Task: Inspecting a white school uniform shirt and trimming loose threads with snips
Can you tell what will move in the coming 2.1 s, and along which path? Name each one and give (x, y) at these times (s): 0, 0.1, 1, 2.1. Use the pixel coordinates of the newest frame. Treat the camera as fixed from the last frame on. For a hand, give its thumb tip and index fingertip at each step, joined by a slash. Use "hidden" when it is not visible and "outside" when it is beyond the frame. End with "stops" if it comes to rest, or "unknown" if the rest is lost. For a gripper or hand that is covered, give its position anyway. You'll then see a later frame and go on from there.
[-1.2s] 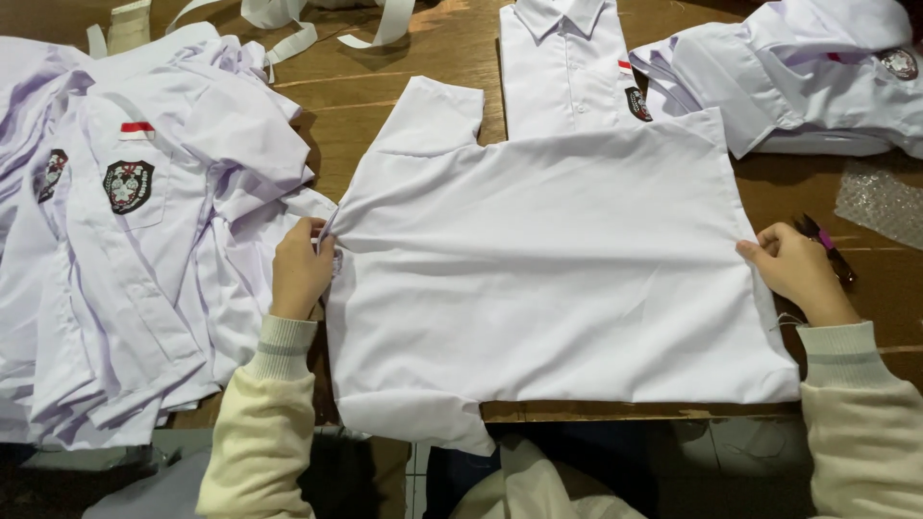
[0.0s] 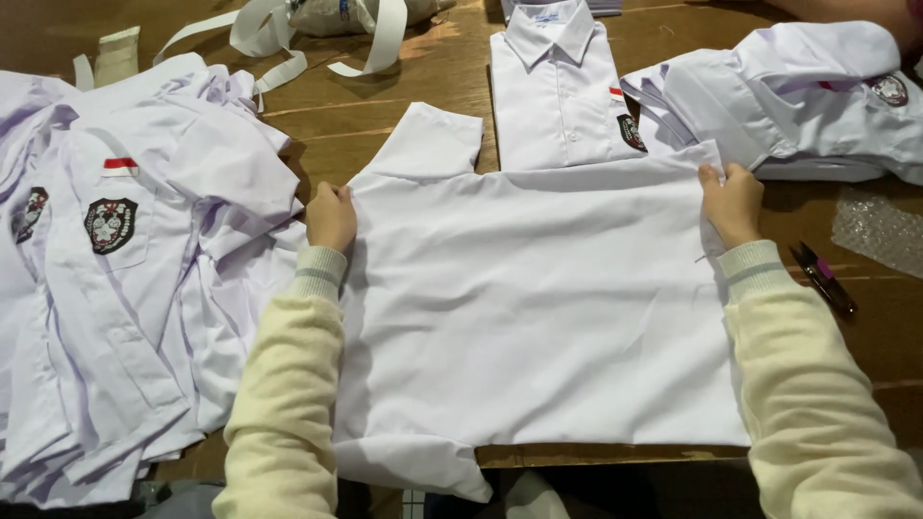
left hand: (342, 187)/(340, 197) (348, 184)/(345, 194) (324, 231)/(313, 242) (343, 208)/(332, 224)

